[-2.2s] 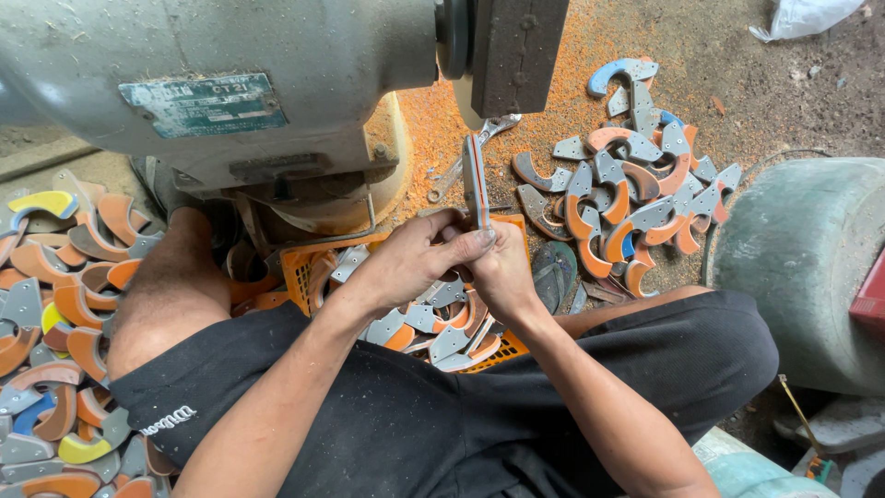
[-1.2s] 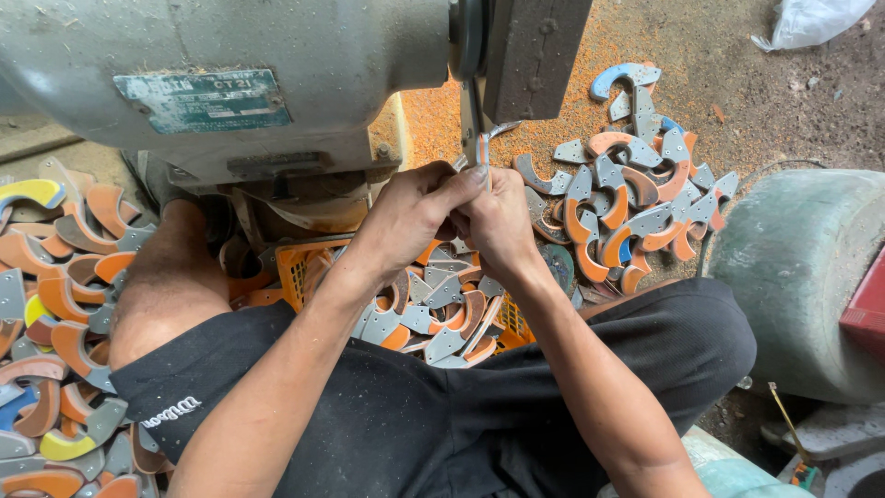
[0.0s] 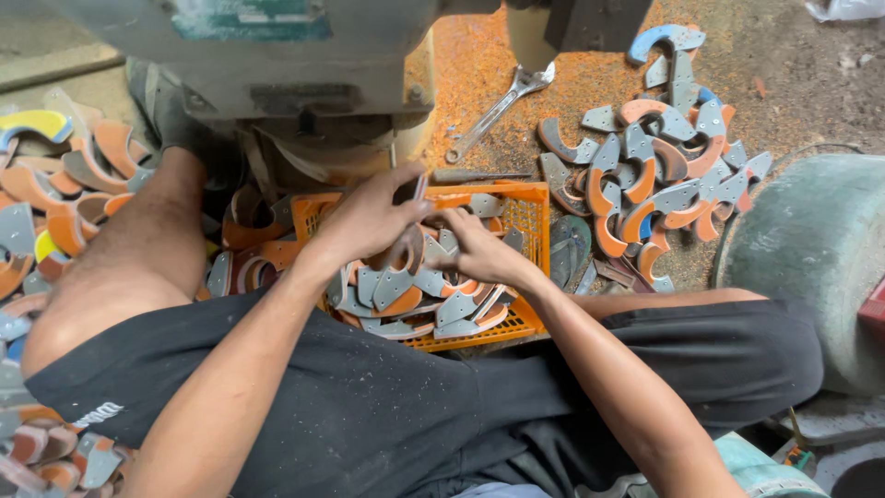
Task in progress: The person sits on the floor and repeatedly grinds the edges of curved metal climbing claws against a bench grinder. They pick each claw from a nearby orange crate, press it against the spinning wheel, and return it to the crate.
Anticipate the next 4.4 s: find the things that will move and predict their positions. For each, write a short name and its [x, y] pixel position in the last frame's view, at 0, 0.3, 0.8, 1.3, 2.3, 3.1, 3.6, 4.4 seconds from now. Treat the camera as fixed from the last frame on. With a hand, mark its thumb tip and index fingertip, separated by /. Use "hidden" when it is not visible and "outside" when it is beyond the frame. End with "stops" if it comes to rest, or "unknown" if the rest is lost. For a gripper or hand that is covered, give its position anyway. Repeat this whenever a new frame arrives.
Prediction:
curved grey and orange striped claw: hidden hidden [427, 268] [485, 211] [533, 145] [532, 142] [531, 139] [532, 132]
left hand: [429, 204]/[421, 171] [288, 263]/[284, 258] [315, 206]/[306, 197] [476, 144]/[477, 171] [524, 174]/[525, 219] [524, 173]/[519, 220] [523, 171]/[519, 219] [520, 161]/[523, 207]
right hand: [424, 261]/[426, 213] [430, 264]/[397, 243] [440, 290]/[440, 264] [454, 257]/[476, 280] [501, 191]/[506, 224] [497, 189]/[501, 225] [497, 187]/[499, 222] [498, 179]/[503, 214]

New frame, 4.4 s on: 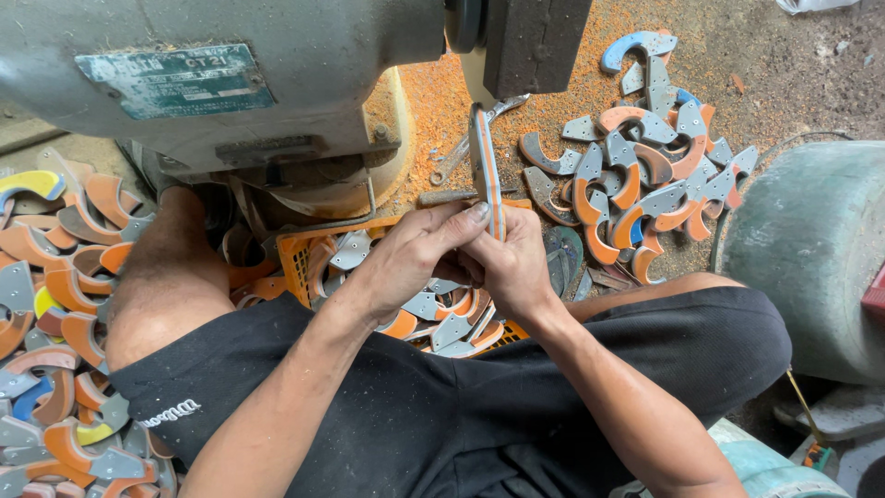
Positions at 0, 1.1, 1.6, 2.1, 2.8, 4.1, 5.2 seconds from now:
curved grey and orange striped claw: [488, 174] [489, 163] [489, 155] [490, 148] [490, 138] [480, 171] [486, 209]
left hand: [475, 208]/[486, 250] [475, 189]/[492, 230] [473, 179]/[487, 224] [474, 171]/[489, 217] [473, 156]/[490, 205] [457, 163]/[475, 184] [473, 212]/[487, 197]
right hand: [460, 222]/[469, 255] [463, 208]/[471, 240] [462, 199]/[470, 232] [466, 191]/[474, 226] [466, 186]/[467, 213] [456, 217]/[467, 244] [501, 180]/[472, 228]

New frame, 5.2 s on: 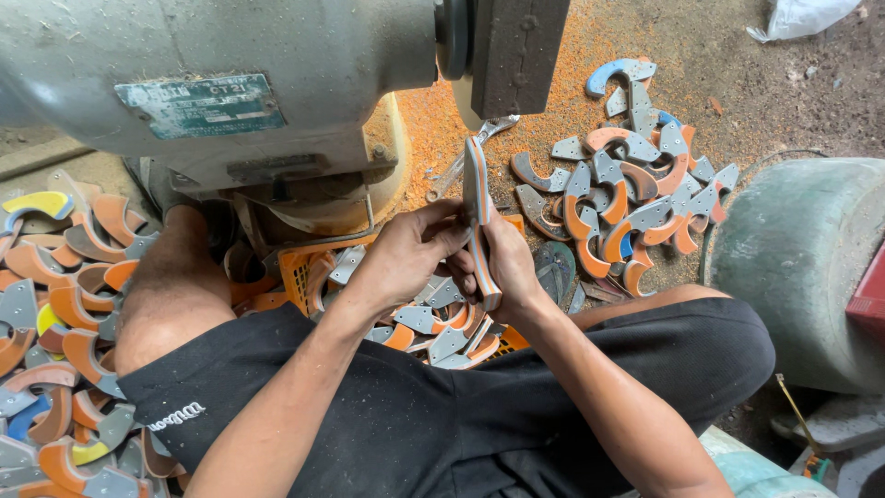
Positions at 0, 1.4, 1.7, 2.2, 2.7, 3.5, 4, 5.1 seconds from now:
curved grey and orange striped claw: [478, 225] [477, 213] [477, 211] [478, 209] [479, 205] [478, 197] [479, 192] [479, 182]
left hand: [466, 227]/[479, 214] [465, 217]/[477, 218] [466, 215]/[477, 217] [467, 213]/[478, 216] [469, 210]/[476, 219] [467, 206]/[477, 216] [469, 201]/[479, 211] [467, 190]/[478, 200]
right hand: [491, 199]/[466, 243] [484, 188]/[471, 248] [485, 188]/[472, 246] [483, 188]/[475, 241] [485, 186]/[475, 236] [482, 183]/[467, 221] [488, 172]/[468, 213] [484, 161]/[471, 201]

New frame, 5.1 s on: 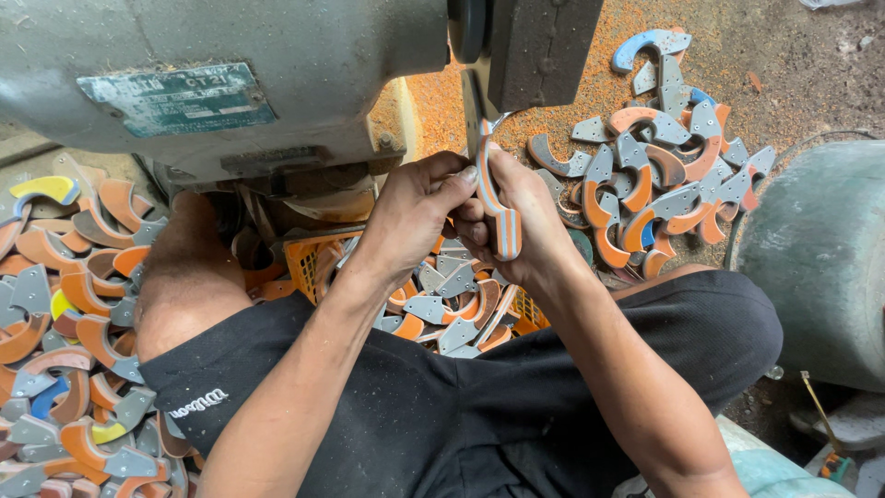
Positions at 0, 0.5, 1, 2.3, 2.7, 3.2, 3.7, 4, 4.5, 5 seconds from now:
curved grey and orange striped claw: [485, 163] [486, 159] [484, 159] [491, 212] [490, 210] [487, 183] [487, 169] [487, 165] stops
left hand: [472, 173]/[485, 184] [473, 171]/[482, 181] [474, 168]/[478, 183] [477, 217]/[491, 205] [476, 213]/[490, 203] [474, 188]/[485, 182] [475, 174]/[486, 169] [475, 170]/[486, 168] [473, 165]/[486, 173] [471, 162]/[484, 165]
right hand: [492, 140]/[477, 185] [494, 137]/[474, 177] [493, 131]/[473, 175] [504, 185]/[477, 235] [503, 183]/[473, 230] [498, 154]/[475, 213] [497, 144]/[475, 199] [498, 139]/[480, 200] [496, 127]/[472, 181] [496, 128]/[471, 176]

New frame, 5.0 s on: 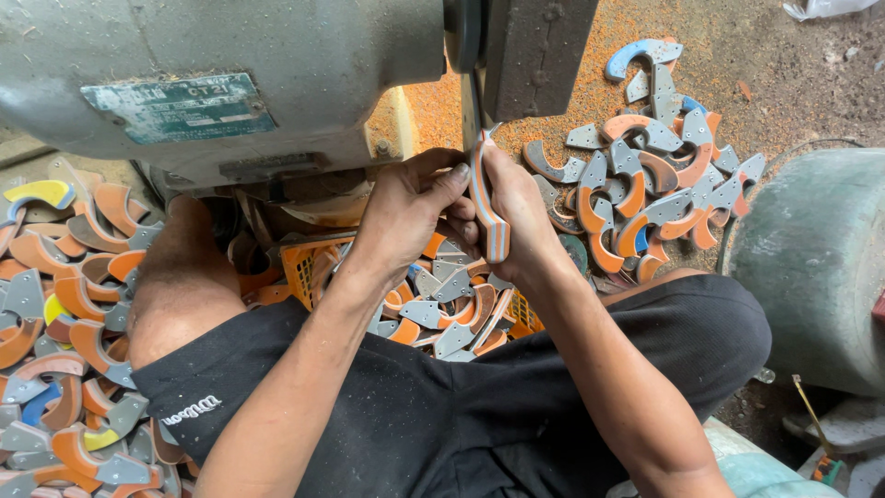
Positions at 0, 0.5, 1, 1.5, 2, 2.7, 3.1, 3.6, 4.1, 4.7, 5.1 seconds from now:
curved grey and orange striped claw: [480, 166] [481, 165] [483, 162] [483, 161] [485, 157] [491, 151] [491, 146] [480, 165] [471, 191] [481, 184] [479, 169]
left hand: [464, 170]/[477, 173] [466, 168]/[477, 174] [467, 164]/[479, 173] [471, 160]/[482, 172] [472, 155]/[480, 171] [478, 144]/[485, 166] [477, 142]/[487, 162] [468, 172]/[471, 176] [489, 242]/[473, 193] [490, 242]/[470, 251] [487, 222]/[467, 238]
right hand: [488, 137]/[465, 183] [485, 133]/[471, 186] [489, 132]/[471, 181] [491, 129]/[470, 173] [493, 129]/[475, 172] [493, 121]/[477, 168] [491, 125]/[478, 168] [483, 138]/[461, 179] [447, 247]/[453, 266] [462, 233]/[456, 248] [461, 223]/[455, 240]

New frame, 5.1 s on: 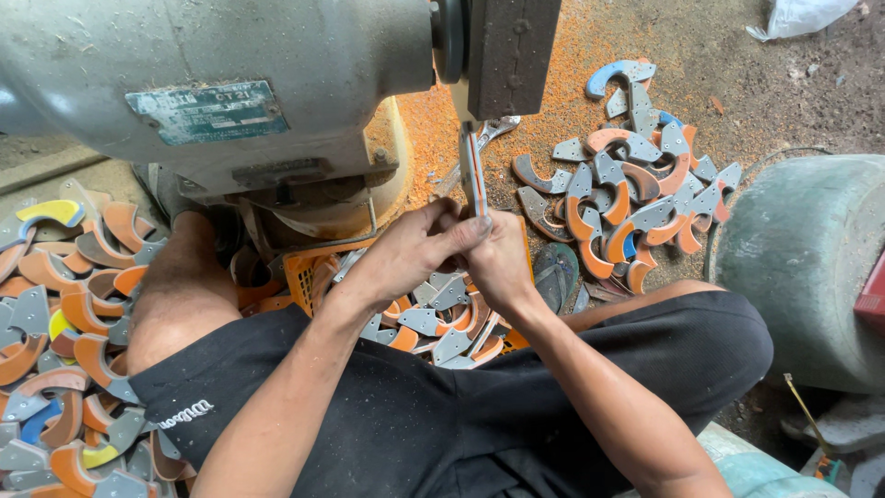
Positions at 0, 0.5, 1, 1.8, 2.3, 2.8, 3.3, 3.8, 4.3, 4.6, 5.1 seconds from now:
curved grey and orange striped claw: [473, 178] [465, 149] [465, 147] [427, 245] [267, 321] hidden hidden hidden hidden hidden hidden
grey-headed orange claw: [420, 321] [420, 321] [420, 321] [420, 321] [420, 326] [414, 305] [449, 290] [513, 233] [614, 216] [601, 214] [601, 214]
grey-headed brownish orange claw: [337, 264] [337, 264] [337, 264] [337, 264] [337, 264] [337, 264] [335, 268] [334, 272] [332, 276] [416, 269] [459, 256]
left hand: [481, 223]/[463, 242] [467, 185]/[456, 219] [467, 180]/[455, 214] [439, 226]/[423, 206] [273, 340]/[265, 317] [318, 275]/[301, 257] [444, 204]/[454, 240] [430, 204]/[426, 224] [363, 269]/[363, 254] [411, 268]/[404, 274] [434, 187]/[445, 232]
right hand: [457, 229]/[452, 245] [449, 187]/[453, 223] [448, 183]/[453, 213] [404, 291]/[414, 291] [433, 334]/[442, 319] [411, 326]/[426, 328] [433, 322]/[439, 325] [510, 223]/[511, 255] [611, 221]/[649, 202] [462, 308]/[464, 244] [440, 299]/[457, 317]

